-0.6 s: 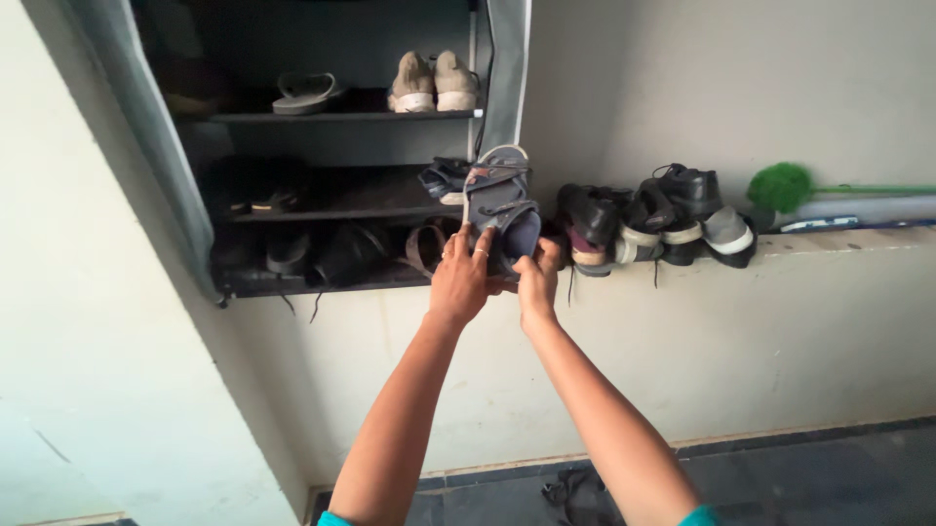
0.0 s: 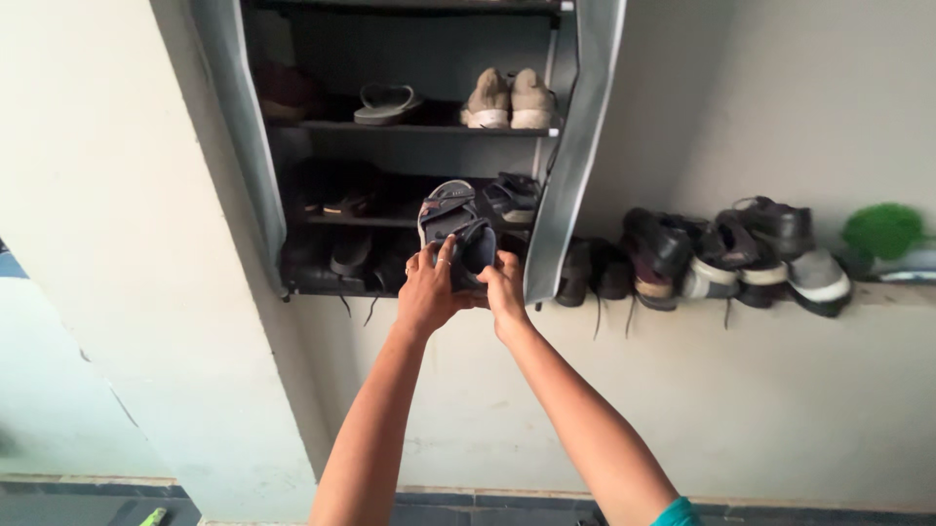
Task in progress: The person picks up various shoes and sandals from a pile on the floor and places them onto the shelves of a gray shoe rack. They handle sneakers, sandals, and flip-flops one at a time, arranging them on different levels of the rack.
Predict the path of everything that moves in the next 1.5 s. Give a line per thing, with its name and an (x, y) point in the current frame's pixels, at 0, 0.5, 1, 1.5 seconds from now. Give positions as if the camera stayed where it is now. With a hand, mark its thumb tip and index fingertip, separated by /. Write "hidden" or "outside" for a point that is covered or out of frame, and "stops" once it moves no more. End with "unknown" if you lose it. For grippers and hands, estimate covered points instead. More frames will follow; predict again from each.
dark gray strapped sandal with blue lining: (458, 231) (441, 203) (440, 194) (460, 196)
left hand: (476, 304)/(449, 234) (460, 260)/(437, 202) (447, 235)/(432, 186) (465, 229)/(449, 188)
right hand: (483, 274)/(488, 254) (465, 231)/(468, 219) (498, 206)/(504, 190) (507, 205)/(513, 194)

